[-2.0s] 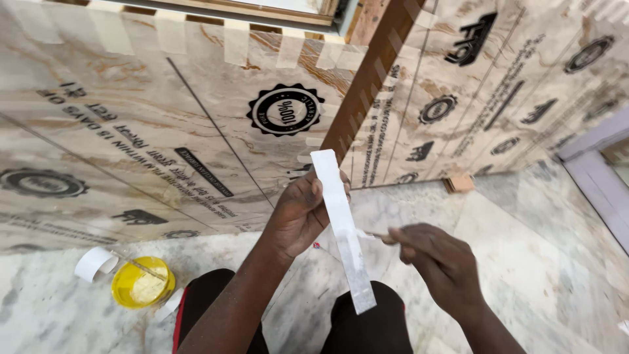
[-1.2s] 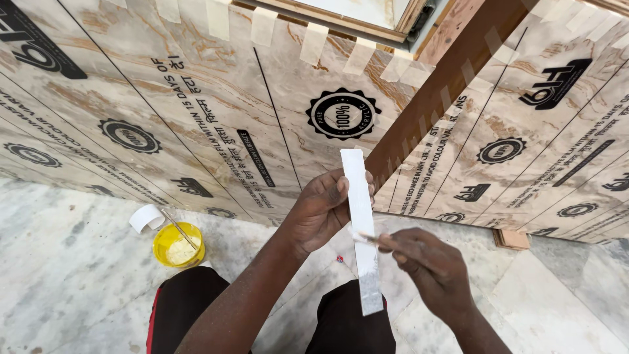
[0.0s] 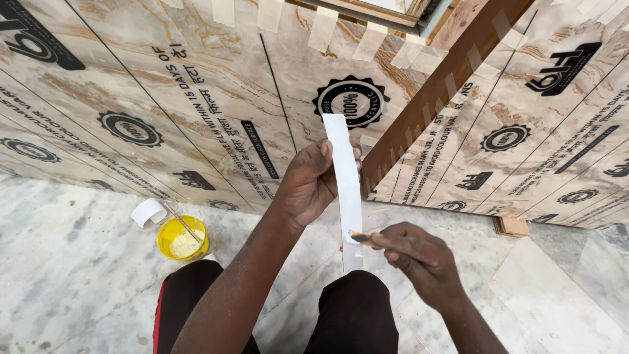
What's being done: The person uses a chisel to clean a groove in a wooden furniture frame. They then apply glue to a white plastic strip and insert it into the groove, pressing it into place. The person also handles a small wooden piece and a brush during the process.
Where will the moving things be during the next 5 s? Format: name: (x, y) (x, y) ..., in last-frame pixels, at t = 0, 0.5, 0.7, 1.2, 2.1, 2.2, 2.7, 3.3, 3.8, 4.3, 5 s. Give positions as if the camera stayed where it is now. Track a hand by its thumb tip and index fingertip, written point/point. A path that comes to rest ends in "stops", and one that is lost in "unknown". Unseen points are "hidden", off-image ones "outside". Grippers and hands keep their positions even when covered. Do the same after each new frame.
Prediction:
gold trim strip with white backing: (349, 193) (341, 189) (342, 189) (336, 183) (331, 185) (332, 185) (332, 186) (350, 213) (345, 211) (341, 202) (344, 215)
small wooden glue spreader: (370, 240) (385, 242) (369, 232) (385, 233) (372, 291) (373, 271) (353, 277) (381, 201) (379, 234) (352, 272) (367, 241)
left hand: (325, 144)/(352, 142) (312, 138)/(336, 138) (314, 137)/(340, 138) (311, 135)/(333, 135) (305, 138)/(327, 136) (304, 139)/(329, 136) (307, 140)/(329, 137) (330, 163)/(352, 161) (324, 162)/(348, 160) (322, 155)/(346, 154) (328, 165)/(354, 164)
right hand: (388, 256)/(377, 235) (408, 258)/(397, 237) (380, 251)/(373, 227) (413, 250)/(403, 231) (397, 297)/(382, 281) (400, 286)/(388, 267) (380, 289)/(368, 272) (407, 219)/(392, 200) (400, 254)/(390, 240) (372, 283)/(361, 270) (380, 259)/(373, 240)

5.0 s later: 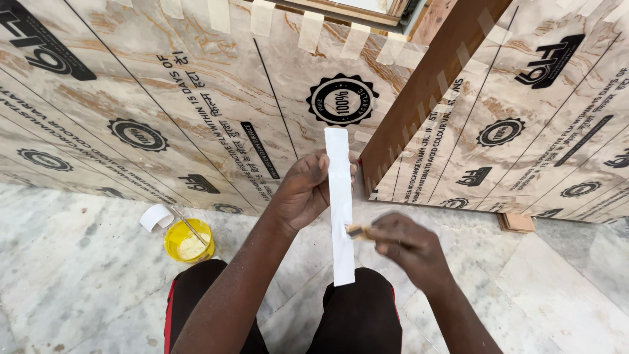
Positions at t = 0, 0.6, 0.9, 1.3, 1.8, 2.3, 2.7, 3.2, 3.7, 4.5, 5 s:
gold trim strip with white backing: (341, 206) (345, 198) (341, 193) (341, 220) (337, 246) (333, 243) (333, 244) (332, 241) (330, 240) stops
small wooden glue spreader: (365, 233) (363, 229) (351, 293) (412, 221) (378, 195) (378, 177) (381, 173) (380, 181) (383, 179) (373, 203) (367, 186)
left hand: (324, 158)/(350, 158) (328, 150)/(352, 150) (322, 146)/(344, 145) (327, 172)/(354, 173) (332, 198)/(361, 196) (332, 199)/(359, 201) (333, 199)/(360, 202) (329, 197)/(358, 199) (330, 197)/(352, 196) (328, 193)/(344, 191) (327, 195)/(344, 195)
right hand: (378, 250)/(371, 232) (380, 244)/(370, 228) (379, 298)/(366, 284) (431, 244)/(426, 220) (393, 208)/(390, 189) (394, 194)/(391, 177) (400, 188)/(395, 173) (398, 191)/(394, 178) (404, 187)/(400, 175) (391, 208)/(389, 195) (384, 195)/(382, 180)

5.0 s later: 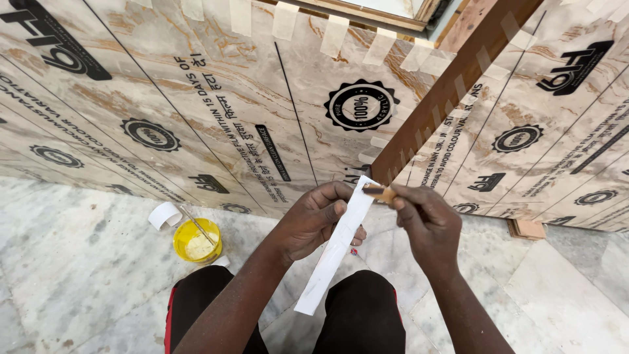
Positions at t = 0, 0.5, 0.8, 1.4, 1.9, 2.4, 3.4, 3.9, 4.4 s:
gold trim strip with white backing: (337, 246) (327, 244) (325, 245) (147, 224) (56, 265) (95, 237) (375, 93) (432, 83) outside
small wooden glue spreader: (381, 193) (373, 197) (365, 183) (241, 227) (197, 246) (204, 247) (204, 247) (204, 247) hidden
left hand: (340, 201)/(356, 201) (331, 201)/(346, 203) (327, 205)/(344, 208) (117, 197)/(131, 184) (20, 247)/(14, 232) (82, 215)/(49, 200) (400, 81)/(345, 13) (467, 77)/(415, 1) (461, 44)/outside
right hand: (397, 202)/(396, 187) (392, 207)/(391, 196) (384, 192)/(383, 182) (255, 229)/(255, 228) (205, 243)/(209, 236) (198, 208)/(202, 205) (351, 159)/(376, 168) (387, 136)/(410, 142) (519, 53)/(546, 62)

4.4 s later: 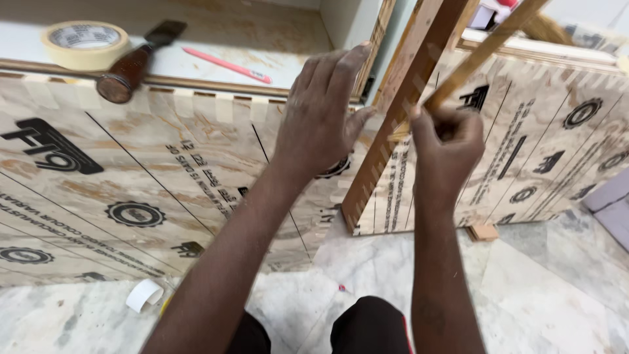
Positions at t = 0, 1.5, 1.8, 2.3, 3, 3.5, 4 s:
gold trim strip with white backing: (467, 67) (402, 71) (398, 73) (394, 74) (392, 75) (393, 67) (406, 50)
left hand: (375, 107)/(360, 43) (375, 104)/(363, 76) (374, 106)/(362, 76) (374, 104)/(365, 72) (373, 106)/(365, 63) (370, 104)/(369, 60) (375, 104)/(366, 83)
right hand: (416, 107)/(435, 111) (389, 78)/(413, 81) (387, 78)/(411, 81) (388, 79)/(409, 83) (377, 98)/(399, 83) (374, 99)/(394, 86) (380, 100)/(401, 84)

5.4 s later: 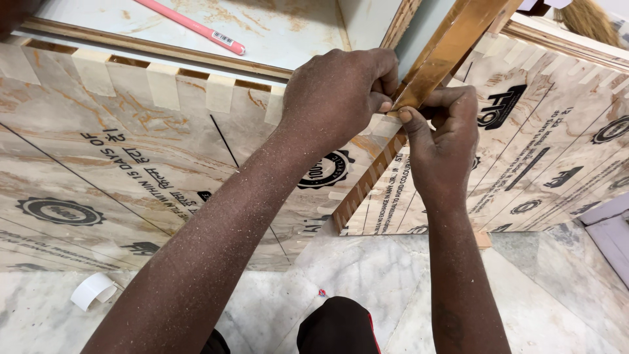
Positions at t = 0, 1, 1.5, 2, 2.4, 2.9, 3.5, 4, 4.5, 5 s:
gold trim strip with white backing: (454, 41) (463, 23) (472, 19) (472, 14) (472, 15) (470, 16) (469, 13) (460, 14) (456, 17) (478, 14)
left hand: (390, 105)/(384, 92) (437, 70)/(422, 53) (455, 44)/(439, 31) (467, 24)/(450, 17) (468, 23)/(449, 18) (467, 23)/(451, 16) (480, 1)/(457, 3) outside outside (465, 37)/(447, 14)
right hand: (401, 108)/(428, 102) (401, 112)/(421, 111) (400, 113)/(421, 111) (400, 112)/(420, 110) (400, 111)/(422, 109) (398, 113)/(422, 110) (398, 110)/(423, 109) (391, 110)/(417, 109) (391, 111)/(415, 109) (437, 69)/(462, 71)

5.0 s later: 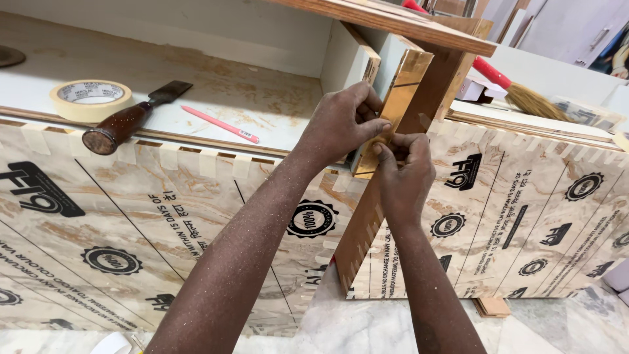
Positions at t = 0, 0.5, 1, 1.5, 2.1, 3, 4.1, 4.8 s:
gold trim strip with white backing: (393, 111) (394, 109) (396, 106) (393, 102) (389, 117) (388, 109) (407, 114) (406, 113)
left hand: (388, 124)/(374, 112) (388, 123)/(375, 112) (387, 125)/(375, 112) (364, 164)/(355, 152) (357, 178)/(356, 155) (357, 171)/(352, 164) (343, 165)/(342, 160) (352, 177)/(352, 167)
right hand: (377, 144)/(393, 144) (377, 144)/(393, 143) (377, 143)/(393, 141) (366, 168)/(382, 163) (366, 177)/(382, 166) (368, 172)/(377, 174) (366, 178)/(374, 177) (368, 178)/(375, 178)

